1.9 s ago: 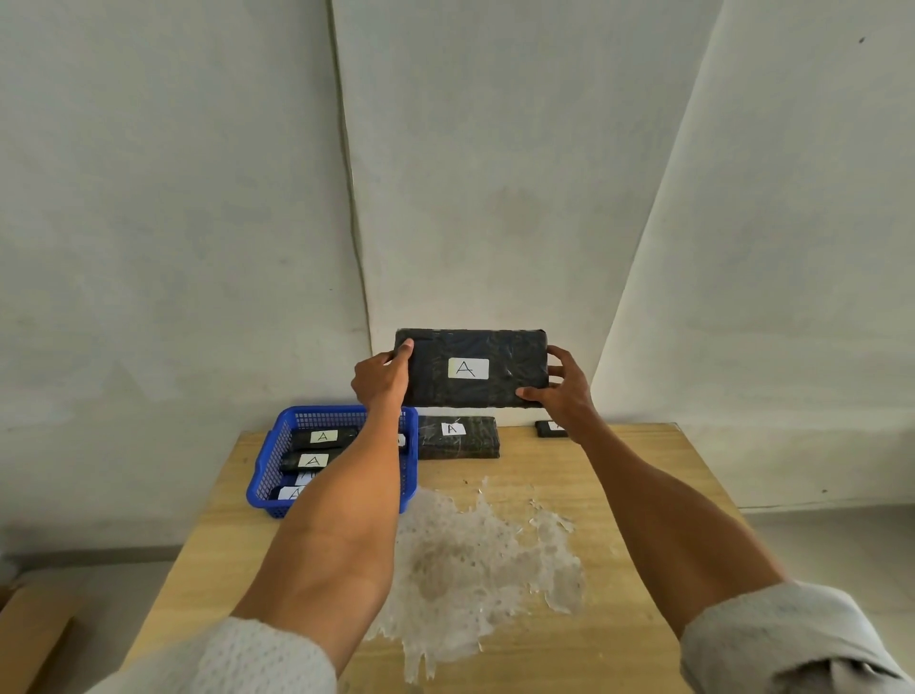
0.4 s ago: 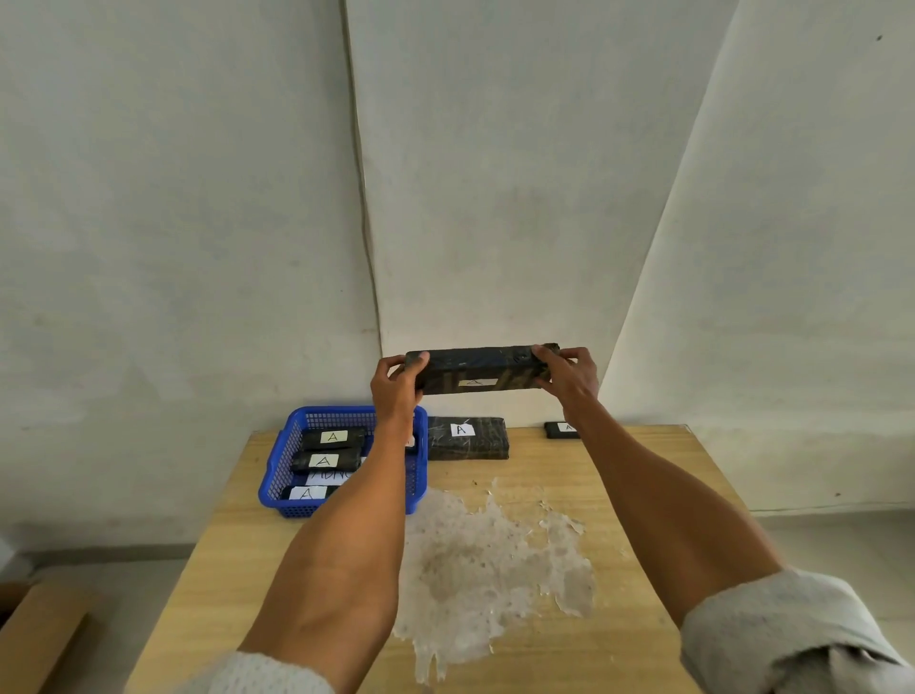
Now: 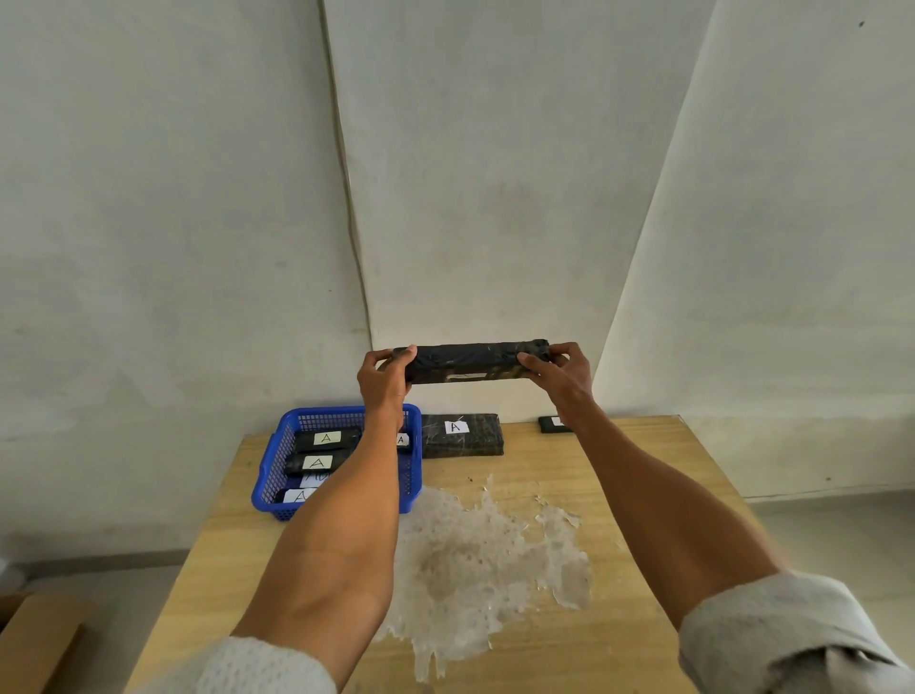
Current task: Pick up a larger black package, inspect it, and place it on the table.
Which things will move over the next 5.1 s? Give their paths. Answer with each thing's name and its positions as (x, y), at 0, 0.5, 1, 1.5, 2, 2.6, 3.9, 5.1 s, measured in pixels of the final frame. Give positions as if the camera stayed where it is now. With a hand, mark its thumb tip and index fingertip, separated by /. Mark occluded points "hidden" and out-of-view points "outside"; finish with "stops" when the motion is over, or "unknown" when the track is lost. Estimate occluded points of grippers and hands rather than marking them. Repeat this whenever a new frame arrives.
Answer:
large flat black package labeled A: (473, 362) (474, 357) (489, 365) (485, 366) (474, 369) (479, 365) (487, 361) (495, 364)
left hand: (413, 351)/(398, 353) (413, 353)/(406, 357) (433, 390)/(420, 359) (429, 387)/(416, 364) (413, 341)/(401, 368) (414, 335)/(403, 368) (430, 350)/(414, 355) (468, 347)/(447, 344)
right hand: (519, 358)/(544, 353) (520, 366)/(545, 350) (553, 330)/(559, 370) (542, 332)/(553, 358) (518, 401)/(542, 359) (522, 380)/(543, 350) (530, 352)/(553, 350) (529, 385)/(533, 370)

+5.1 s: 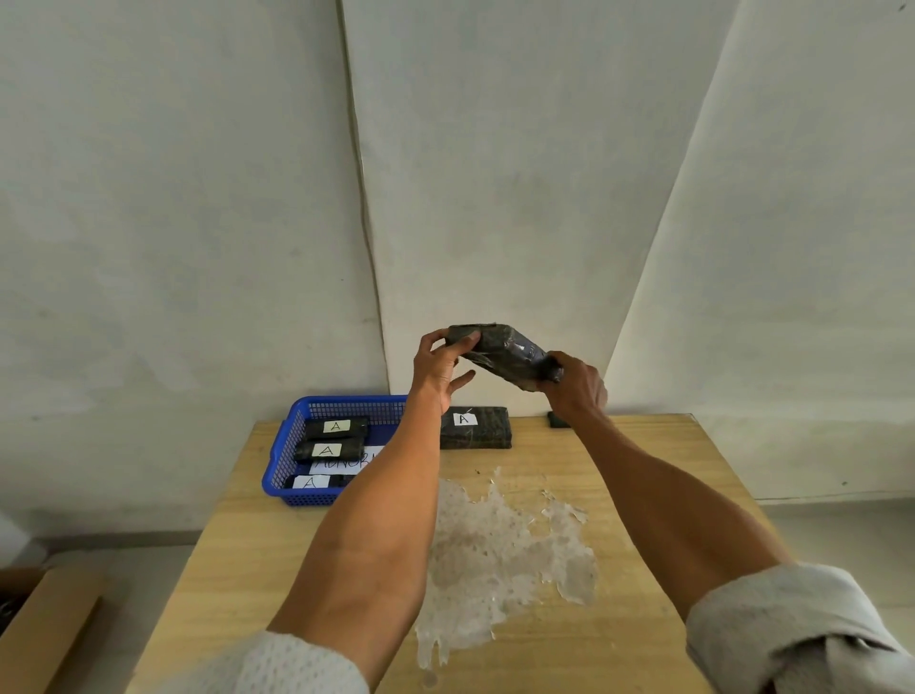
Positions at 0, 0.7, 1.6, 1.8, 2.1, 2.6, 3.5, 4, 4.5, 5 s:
large flat black package labeled A: (505, 356) (502, 356) (513, 357) (512, 363) (514, 372) (516, 393) (520, 381) (528, 373) (527, 351) (532, 352)
left hand: (479, 339)/(458, 335) (466, 332)/(455, 331) (461, 358)/(455, 370) (447, 356)/(446, 370) (486, 384)/(487, 357) (503, 375)/(490, 314) (498, 366)/(497, 321) (505, 317)/(493, 345) (492, 347)/(476, 333) (476, 361)/(460, 342)
right hand: (539, 379)/(544, 364) (527, 388)/(535, 372) (547, 360)/(572, 325) (552, 368)/(567, 333) (531, 360)/(544, 326) (545, 359)/(555, 323) (542, 354)/(555, 322) (534, 376)/(535, 342) (525, 378)/(549, 348) (562, 355)/(618, 342)

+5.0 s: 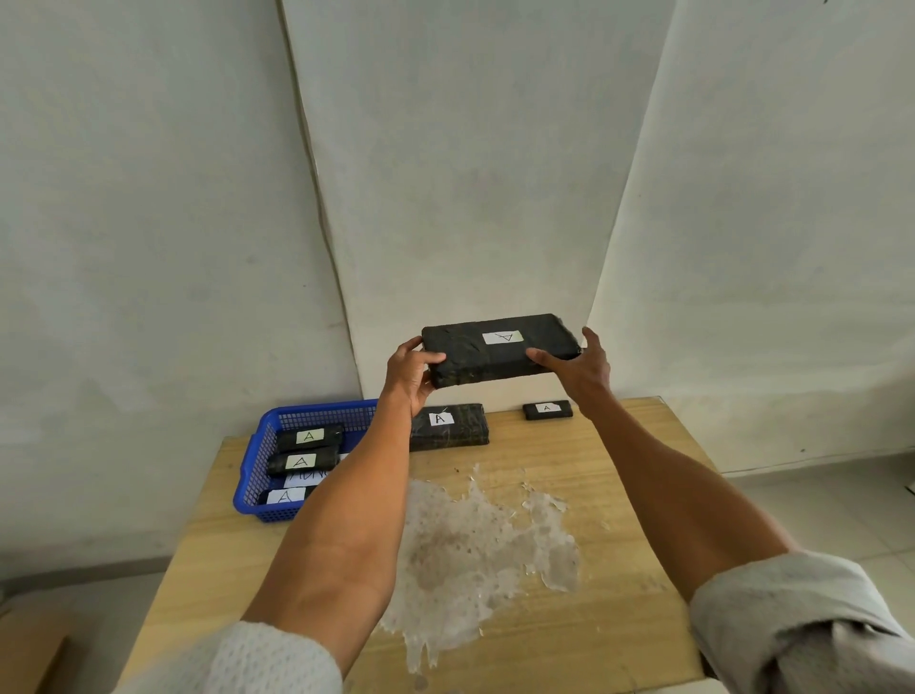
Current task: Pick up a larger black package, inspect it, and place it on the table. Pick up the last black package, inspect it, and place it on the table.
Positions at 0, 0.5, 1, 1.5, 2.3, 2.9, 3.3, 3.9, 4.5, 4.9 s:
large flat black package labeled A: (500, 348) (503, 348) (494, 377) (473, 360) (491, 441) (467, 470) (453, 463) stops
medium black wrapped package labeled A: hidden hidden hidden hidden hidden (718, 588) (718, 588) (718, 588) (718, 588) (748, 613)
left hand: (445, 360)/(429, 342) (465, 370)/(448, 361) (465, 368)/(435, 338) (447, 361)/(427, 367) (455, 456)/(444, 461) (440, 488)/(425, 495) (441, 480)/(410, 485) (470, 515)/(445, 497) (574, 562)/(547, 534) (621, 578)/(597, 545)
right hand: (530, 348)/(584, 332) (514, 355)/(543, 345) (513, 353)/(515, 341) (522, 380)/(541, 369) (542, 442)/(549, 428) (513, 480)/(518, 455) (498, 485)/(504, 455) (505, 512)/(526, 484) (606, 573)/(609, 543) (700, 596)/(714, 565)

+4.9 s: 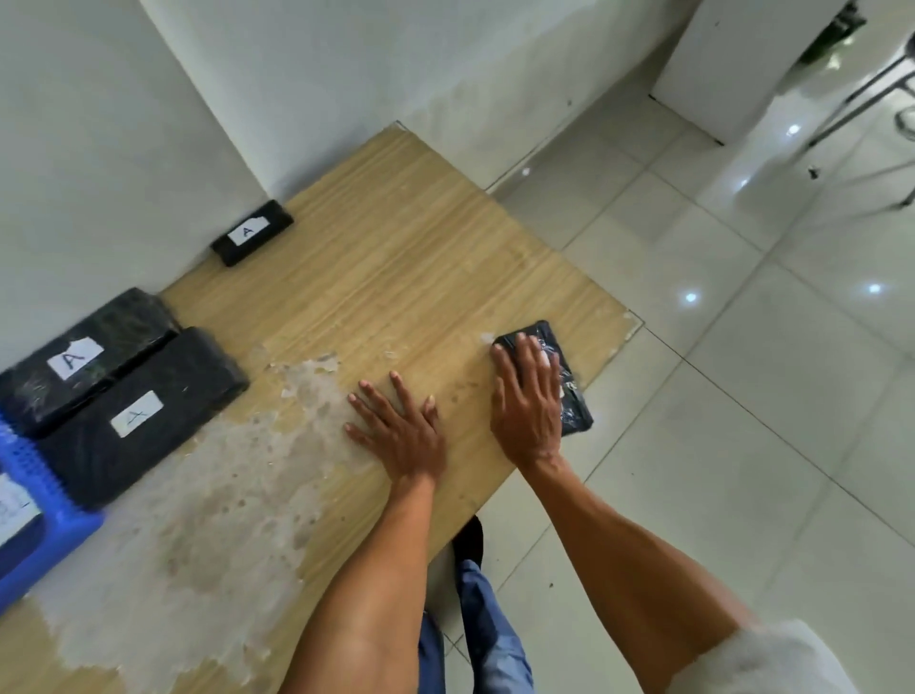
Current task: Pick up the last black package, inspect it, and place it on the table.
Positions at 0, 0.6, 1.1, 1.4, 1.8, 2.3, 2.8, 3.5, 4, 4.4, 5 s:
medium black wrapped package labeled A: (550, 379) (457, 371) (118, 346) outside outside outside outside outside outside outside outside
left hand: (427, 404)/(390, 382) (438, 363)/(427, 364) (121, 373)/(11, 362) outside outside outside outside outside outside outside outside
right hand: (504, 383)/(508, 343) (480, 373)/(486, 350) (163, 347)/(228, 275) outside outside outside outside outside outside outside outside

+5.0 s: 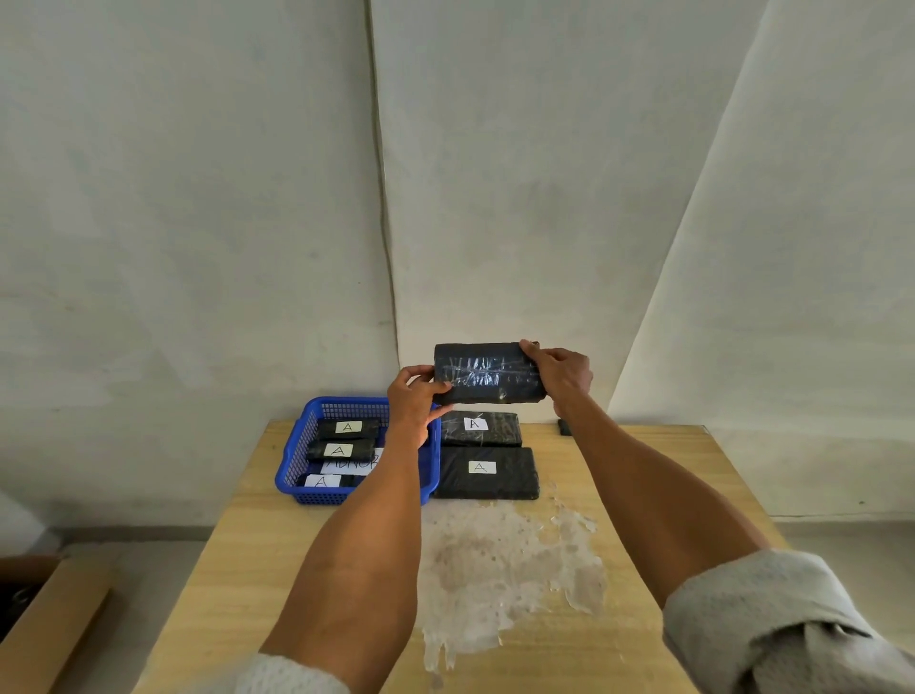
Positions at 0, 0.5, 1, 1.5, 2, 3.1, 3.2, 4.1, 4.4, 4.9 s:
left hand: (450, 387)/(437, 375) (442, 359)/(425, 375) (446, 353)/(439, 362) (461, 380)/(450, 367) (457, 359)/(444, 356) (479, 355)/(465, 343) (478, 355)/(465, 343) (474, 379)/(466, 396) (478, 389)/(466, 396) (474, 386)/(448, 385)
right hand: (522, 344)/(533, 358) (510, 397)/(526, 361) (526, 375)/(525, 361) (530, 354)/(542, 358) (517, 365)/(536, 354) (518, 353)/(518, 361) (518, 354)/(520, 358) (497, 346)/(503, 346) (501, 351)/(503, 333) (525, 358)/(521, 339)

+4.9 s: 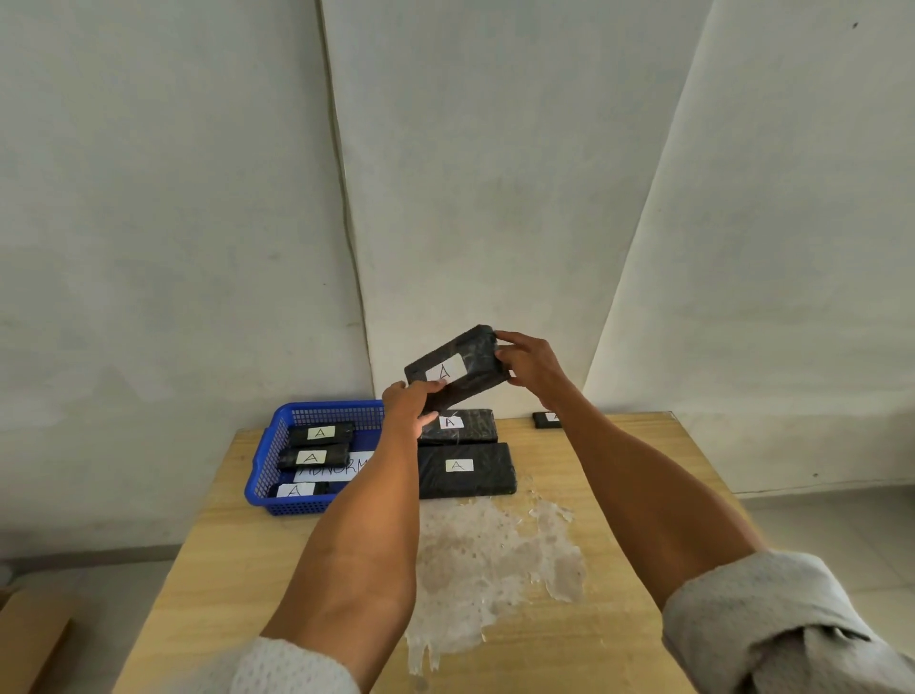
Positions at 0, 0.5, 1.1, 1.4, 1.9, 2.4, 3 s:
medium black wrapped package labeled A: (457, 369) (473, 377) (517, 423) (540, 445) (524, 438) stops
left hand: (445, 385)/(420, 385) (440, 384)/(425, 365) (496, 414)/(488, 402) (505, 444)/(493, 434) (500, 536)/(494, 512) (500, 527)/(494, 504) (501, 527)/(494, 503)
right hand: (496, 354)/(491, 336) (490, 408)/(517, 354) (520, 457)/(542, 410) (535, 468)/(557, 438) (512, 453)/(533, 443) (511, 444)/(533, 439) (515, 441)/(537, 434)

